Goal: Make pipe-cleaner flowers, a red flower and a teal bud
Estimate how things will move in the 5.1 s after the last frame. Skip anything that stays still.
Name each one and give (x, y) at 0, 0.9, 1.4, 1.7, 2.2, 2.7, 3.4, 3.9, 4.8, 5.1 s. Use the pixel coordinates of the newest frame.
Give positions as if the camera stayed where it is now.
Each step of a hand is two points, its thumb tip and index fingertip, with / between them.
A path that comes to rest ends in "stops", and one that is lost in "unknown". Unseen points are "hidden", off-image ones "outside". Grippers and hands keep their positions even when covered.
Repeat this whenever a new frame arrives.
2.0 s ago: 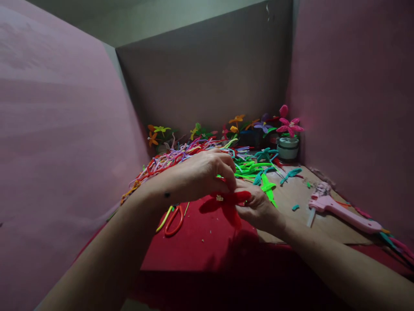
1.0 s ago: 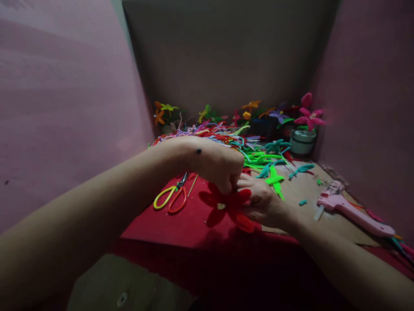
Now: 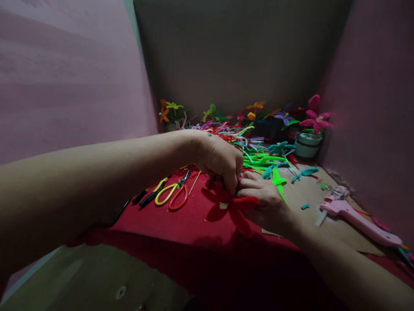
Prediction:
red pipe-cleaner flower: (228, 205) (238, 184) (239, 181) (237, 183) (238, 185) (242, 178) (244, 179) (245, 177) (249, 170) (250, 169)
left hand: (234, 198)/(231, 198) (233, 166)/(242, 169) (239, 163)/(237, 168) (244, 167)/(236, 175) (250, 172)/(244, 173) (246, 162)/(237, 174) (243, 161)/(238, 172) (243, 160)/(238, 165) (240, 173)/(238, 151) (240, 168)/(234, 154)
right hand: (234, 201)/(234, 209) (238, 194)/(236, 189) (237, 193)/(236, 195) (235, 194)/(229, 192) (235, 195)/(230, 195) (242, 185)/(237, 192) (244, 183)/(243, 192) (243, 183)/(240, 188) (245, 182)/(244, 179) (244, 181)/(244, 178)

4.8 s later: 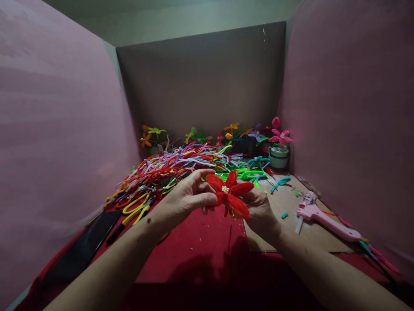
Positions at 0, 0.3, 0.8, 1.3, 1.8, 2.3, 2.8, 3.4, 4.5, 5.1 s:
red pipe-cleaner flower: (228, 191) (228, 190) (228, 189) (229, 188) (233, 180) (235, 179) (237, 174) (235, 172) (233, 172) (231, 174)
left hand: (219, 195)/(217, 173) (218, 190)/(214, 176) (223, 199)/(217, 211) (224, 206)/(221, 211) (223, 199)/(223, 193) (230, 194)/(230, 202) (225, 190)/(231, 194) (229, 182)/(230, 192) (227, 189)/(228, 195) (224, 189)/(226, 195)
right hand: (224, 203)/(224, 200) (224, 202)/(224, 198) (224, 201)/(224, 200) (224, 201)/(228, 203) (230, 187)/(232, 190) (230, 186)/(237, 198) (230, 185)/(231, 184) (231, 184)/(232, 182) (229, 184)/(228, 187) (225, 187)/(226, 184)

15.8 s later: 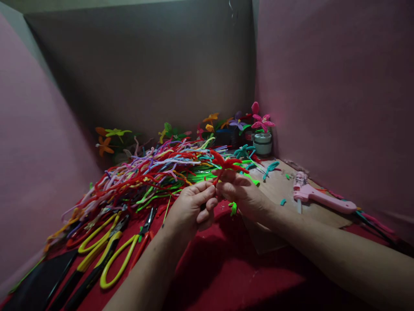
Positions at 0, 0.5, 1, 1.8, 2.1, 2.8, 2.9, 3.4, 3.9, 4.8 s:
left hand: (218, 186)/(216, 193) (219, 185)/(218, 192) (220, 187)/(221, 192) (217, 190)/(223, 196) (220, 189)/(225, 196) (219, 187)/(220, 197) (218, 188)/(221, 198) (218, 194)/(220, 199) (216, 188)/(220, 198) (222, 187)/(218, 195)
right hand: (218, 184)/(214, 181) (217, 185)/(218, 186) (218, 186)/(220, 188) (219, 182)/(218, 189) stops

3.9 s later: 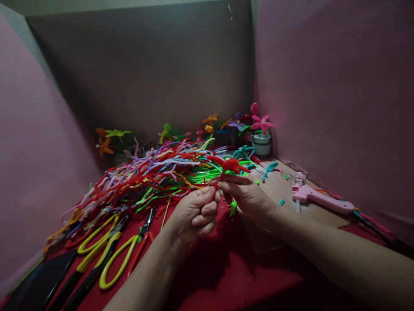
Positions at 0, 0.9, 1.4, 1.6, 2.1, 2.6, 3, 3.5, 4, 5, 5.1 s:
right hand: (219, 184)/(214, 187) (217, 185)/(215, 189) (217, 185)/(214, 190) (218, 186)/(213, 186) (219, 182)/(221, 194) (219, 188)/(217, 188) (218, 186)/(218, 191) (218, 186)/(222, 193) (218, 188)/(216, 192) (220, 185)/(217, 189) (220, 187)/(217, 188)

